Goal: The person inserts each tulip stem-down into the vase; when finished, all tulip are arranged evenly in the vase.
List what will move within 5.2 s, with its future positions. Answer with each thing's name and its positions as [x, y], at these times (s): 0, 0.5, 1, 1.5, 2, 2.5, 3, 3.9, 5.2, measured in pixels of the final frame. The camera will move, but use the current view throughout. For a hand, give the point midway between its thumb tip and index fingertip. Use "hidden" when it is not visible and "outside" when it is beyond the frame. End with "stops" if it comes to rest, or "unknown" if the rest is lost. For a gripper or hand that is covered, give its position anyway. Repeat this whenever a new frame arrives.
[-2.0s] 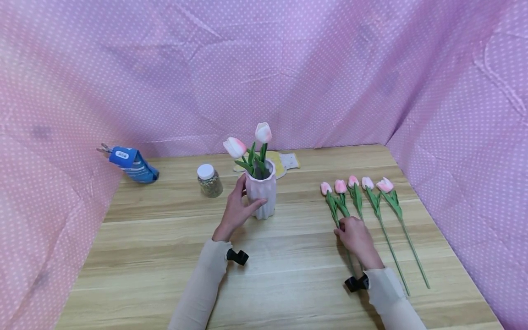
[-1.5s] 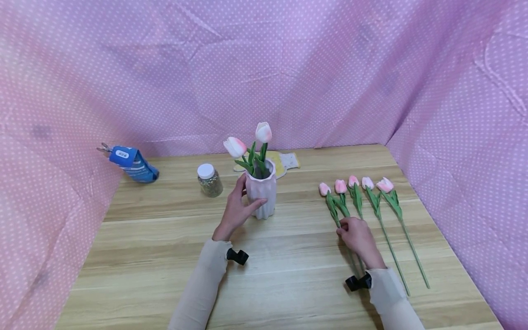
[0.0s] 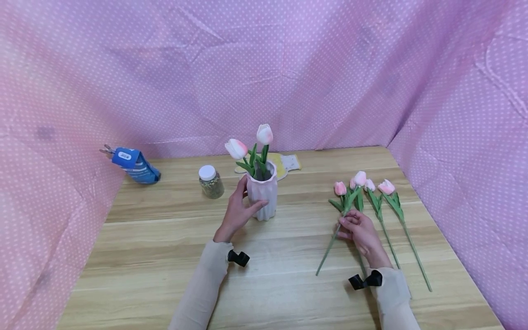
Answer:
pink and white artificial tulip: [345, 212] [350, 209] [358, 203] [366, 191] [371, 178] [372, 162] [366, 149] [337, 143] [286, 161]
right hand: [342, 219] [342, 216] [350, 206] [357, 192] [360, 178] [360, 162] [350, 148] [318, 147] [272, 170]

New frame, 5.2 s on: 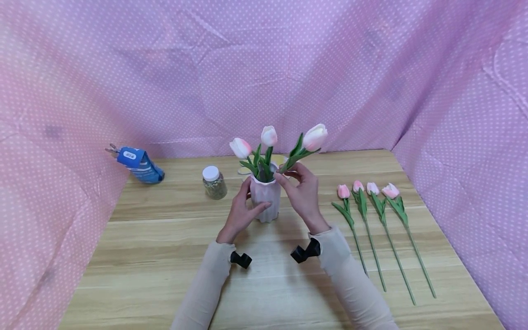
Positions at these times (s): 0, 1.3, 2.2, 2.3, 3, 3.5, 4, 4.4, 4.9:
pink and white artificial tulip: [290, 163] [275, 170] stops
right hand: [276, 172] [331, 183] [362, 205] [363, 208] [360, 225] [354, 236] stops

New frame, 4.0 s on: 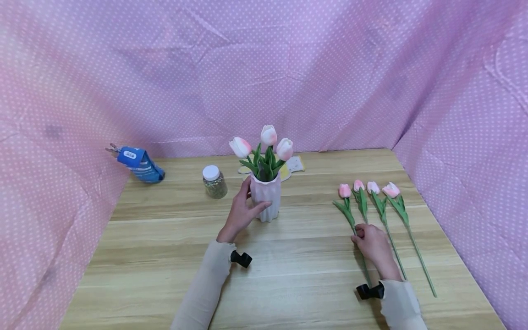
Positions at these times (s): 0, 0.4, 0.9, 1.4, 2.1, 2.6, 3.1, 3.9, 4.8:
pink and white artificial tulip: [352, 223] [351, 222] [349, 222] [353, 219] [356, 214] [362, 211] [368, 202] [369, 180] [352, 163]
right hand: [355, 235] [355, 236] [351, 234] [350, 229] [348, 222] [352, 216] [359, 203] [357, 180] [337, 161]

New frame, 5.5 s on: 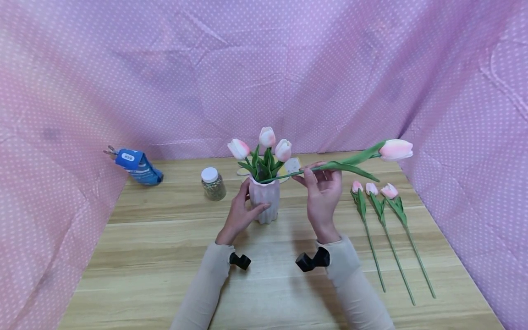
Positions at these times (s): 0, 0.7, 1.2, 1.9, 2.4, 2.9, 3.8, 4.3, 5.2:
pink and white artificial tulip: [328, 166] [303, 174] [288, 176] [268, 177] stops
right hand: [310, 166] [281, 175] [273, 178] [296, 187] [314, 190] [361, 190] [374, 207] [369, 217] [366, 227]

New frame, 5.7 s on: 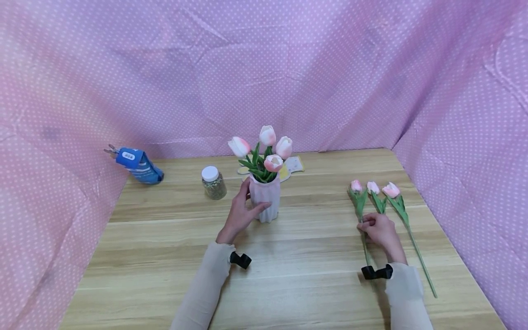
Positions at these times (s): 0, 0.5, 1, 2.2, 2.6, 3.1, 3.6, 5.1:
pink and white artificial tulip: [361, 216] [362, 213] [367, 210] [381, 203] [381, 193] [378, 180] [368, 170] [342, 166]
right hand: [361, 226] [360, 221] [361, 217] [370, 202] [372, 191] [370, 179] [359, 169] [324, 165]

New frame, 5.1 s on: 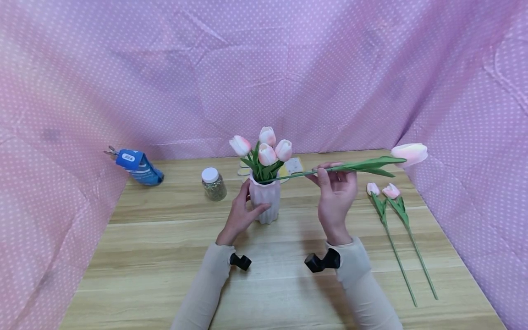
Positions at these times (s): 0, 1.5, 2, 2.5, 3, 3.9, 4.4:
pink and white artificial tulip: [342, 168] [297, 177] [297, 177] [289, 177] [268, 180] [261, 178] [261, 178]
right hand: [324, 166] [304, 180] [326, 196] [310, 189] [279, 191] [279, 189] [325, 185]

